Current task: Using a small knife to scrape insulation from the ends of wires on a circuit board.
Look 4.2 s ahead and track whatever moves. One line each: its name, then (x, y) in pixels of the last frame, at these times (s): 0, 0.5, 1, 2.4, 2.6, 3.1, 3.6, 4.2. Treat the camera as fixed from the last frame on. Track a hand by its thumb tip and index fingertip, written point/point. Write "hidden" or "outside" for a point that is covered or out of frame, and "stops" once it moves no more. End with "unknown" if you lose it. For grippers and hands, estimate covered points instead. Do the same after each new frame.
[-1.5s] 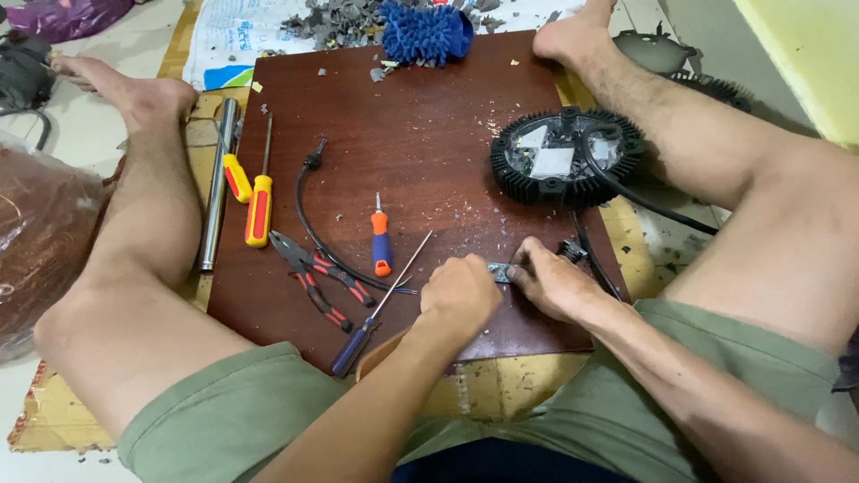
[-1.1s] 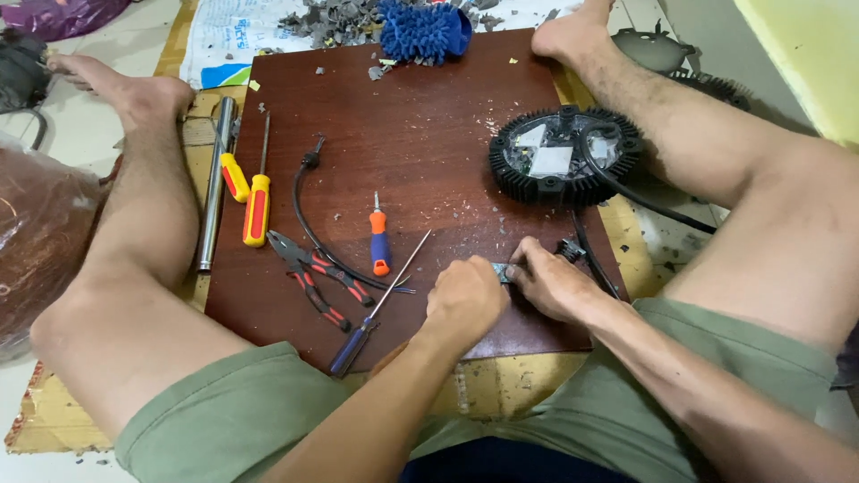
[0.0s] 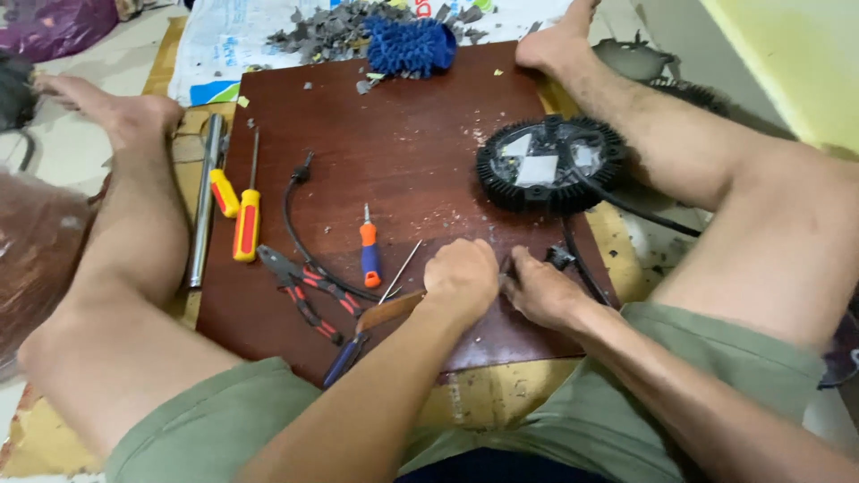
small knife with wooden handle: (397, 307) (373, 264) (384, 250) (380, 268) (376, 277) (378, 279) (363, 297) (370, 294)
small green circuit board: (509, 271) (495, 284) stops
left hand: (475, 253)/(478, 268) (460, 278)/(464, 290) (471, 274)/(471, 287) (466, 280)/(466, 293) (462, 273)/(461, 278) (463, 287)/(462, 300) (458, 273)/(457, 286) (462, 281)/(463, 289)
right hand: (503, 283)/(507, 276) (502, 282)/(502, 275) (504, 284)/(503, 277) (501, 281)/(501, 272) (503, 282)/(502, 271) (512, 278)/(498, 259) (500, 300)/(488, 259) (502, 296)/(487, 254)

